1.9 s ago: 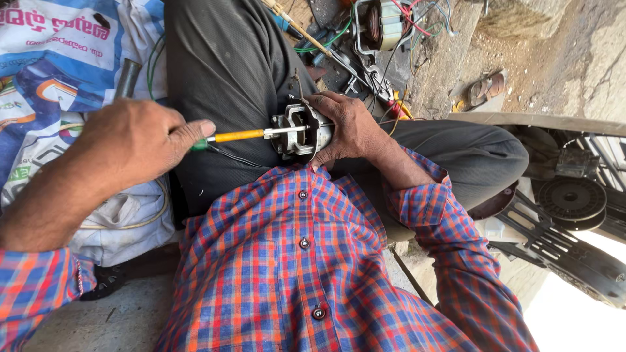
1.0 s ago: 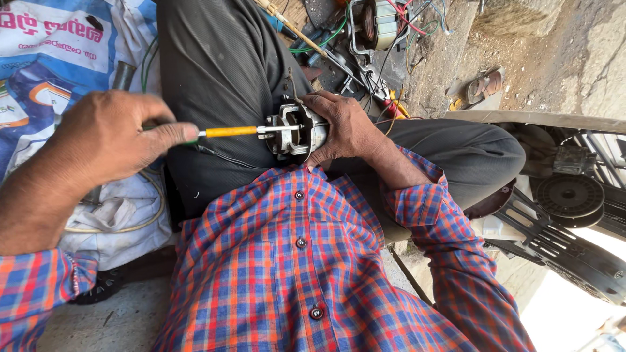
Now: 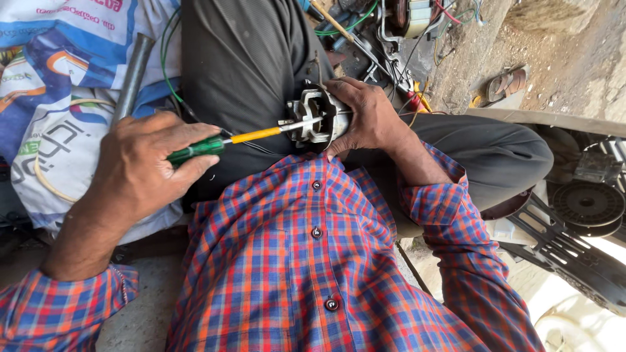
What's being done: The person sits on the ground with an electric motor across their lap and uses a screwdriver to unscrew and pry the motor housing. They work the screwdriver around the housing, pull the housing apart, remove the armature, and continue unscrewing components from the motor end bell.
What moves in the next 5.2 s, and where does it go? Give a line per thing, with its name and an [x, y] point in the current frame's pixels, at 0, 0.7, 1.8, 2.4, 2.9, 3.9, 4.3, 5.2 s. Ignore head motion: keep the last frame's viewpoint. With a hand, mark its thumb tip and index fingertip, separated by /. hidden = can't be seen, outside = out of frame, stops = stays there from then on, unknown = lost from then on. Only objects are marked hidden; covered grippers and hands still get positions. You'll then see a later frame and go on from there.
green-handled screwdriver with yellow shaft: [235, 139] [234, 135] [230, 129] [236, 132] [235, 128] [229, 128] stops
left hand: [215, 161]/[213, 130] [216, 154]/[213, 128] [212, 147]/[209, 121] [198, 136]/[221, 129] [211, 148]/[212, 123] [205, 148]/[203, 124] [210, 143]/[206, 122] [212, 128]/[182, 95]

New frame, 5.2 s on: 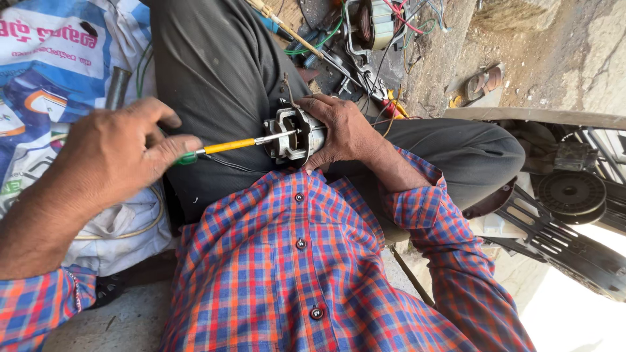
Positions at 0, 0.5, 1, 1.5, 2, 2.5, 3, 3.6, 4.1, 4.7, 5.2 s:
left hand: [193, 150]/[163, 121] [191, 163]/[171, 138] [189, 172]/[181, 153] [196, 176]/[175, 147] [192, 167]/[168, 172] [192, 161]/[165, 143] [188, 160]/[166, 165] [185, 170]/[164, 174] [202, 178]/[179, 143] [195, 153]/[175, 169] [189, 148]/[161, 150]

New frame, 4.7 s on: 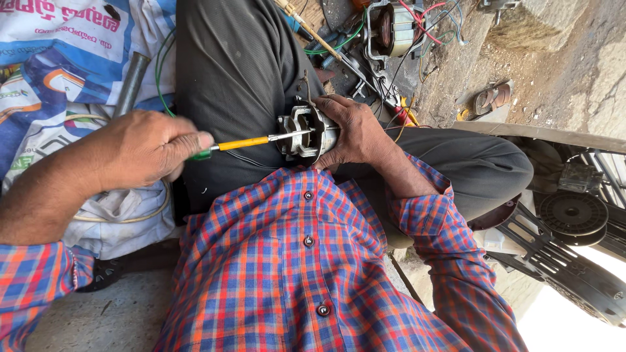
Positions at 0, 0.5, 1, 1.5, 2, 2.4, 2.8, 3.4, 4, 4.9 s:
green-handled screwdriver with yellow shaft: [223, 147] [218, 133] [219, 137] [218, 139] [116, 98] [109, 89] stops
left hand: [207, 145]/[187, 158] [203, 139]/[174, 139] [211, 152]/[192, 130] [197, 151]/[183, 133] [121, 126]/[100, 113] [307, 134]/[306, 122] [307, 134]/[297, 124] [301, 132]/[290, 124] [177, 92]/[169, 89] [288, 152]/[321, 101]
right hand: [317, 176]/[313, 99] [318, 177]/[312, 99] [316, 177]/[311, 99] [316, 176]/[312, 99] [317, 174]/[313, 98] [313, 172]/[309, 98] [313, 172]/[308, 100] [313, 173]/[306, 100] [314, 171]/[307, 100] [325, 156]/[325, 87]

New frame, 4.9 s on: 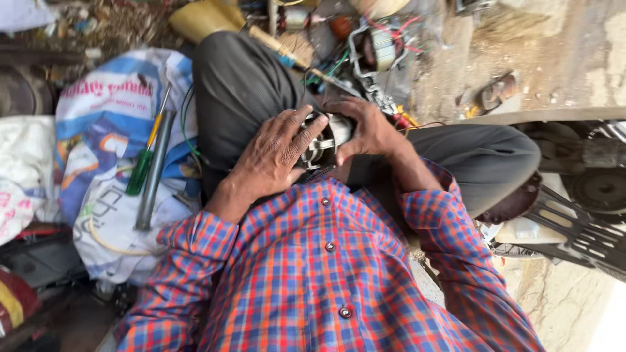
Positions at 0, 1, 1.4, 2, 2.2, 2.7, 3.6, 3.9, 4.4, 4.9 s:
green-handled screwdriver with yellow shaft: [151, 141] [151, 141] [151, 141] [155, 137] [126, 138] [242, 174] [238, 168] [238, 165] [240, 169] [256, 156]
electric motor with silver housing: [324, 140] [319, 138] [313, 151] [311, 145] stops
left hand: [303, 168]/[322, 118] [325, 136]/[299, 133] [289, 159]/[278, 148] [153, 160]/[142, 159] [127, 166]/[121, 167] [227, 197]/[231, 167] [219, 191]/[230, 164] [216, 191]/[230, 165] [215, 190]/[235, 168] [239, 185]/[237, 152]
right hand: [336, 166]/[327, 107] [330, 171]/[322, 105] [334, 175]/[317, 117] [329, 173]/[310, 114] [323, 180]/[308, 114] [323, 183]/[307, 116] [325, 183]/[308, 115] [324, 183]/[308, 114] [325, 183]/[308, 115] [320, 185]/[304, 118]

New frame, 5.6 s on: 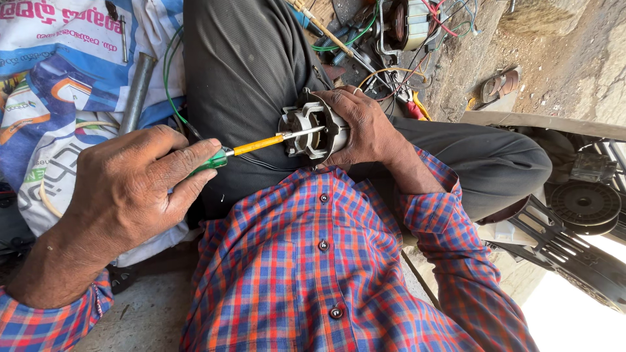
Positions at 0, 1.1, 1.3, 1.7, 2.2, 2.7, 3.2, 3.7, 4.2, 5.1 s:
green-handled screwdriver with yellow shaft: [238, 151] [237, 150] [237, 150] [244, 157] [244, 159] [244, 152] [246, 155] [243, 137] [239, 146] [240, 134]
left hand: [212, 177]/[212, 150] [211, 177]/[216, 148] [212, 177]/[216, 146] [222, 185]/[215, 151] [232, 182]/[207, 158] [224, 182]/[199, 158] [237, 173]/[198, 172] [236, 159]/[200, 137] [228, 163]/[200, 141] [199, 130]/[176, 105]
right hand: [322, 174]/[315, 93] [323, 174]/[316, 93] [321, 174]/[315, 93] [318, 166]/[319, 97] stops

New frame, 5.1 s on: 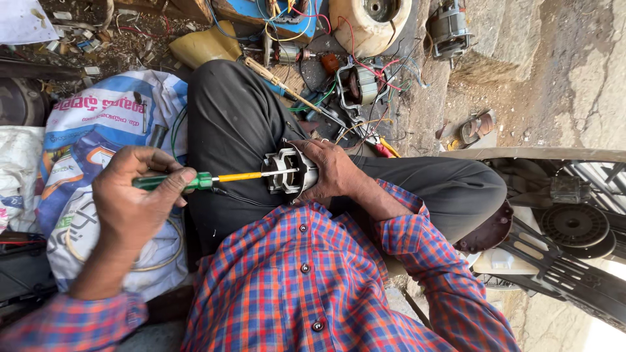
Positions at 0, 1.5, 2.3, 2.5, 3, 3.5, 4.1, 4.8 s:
green-handled screwdriver with yellow shaft: [222, 178] [229, 171] [219, 169] [220, 170] [219, 169] stops
left hand: [188, 176]/[170, 158] [183, 182]/[162, 160] [174, 172]/[152, 154] [179, 175]/[153, 152] [174, 167]/[149, 146] [178, 171]/[146, 153] [177, 176]/[150, 153] [180, 171]/[144, 149]

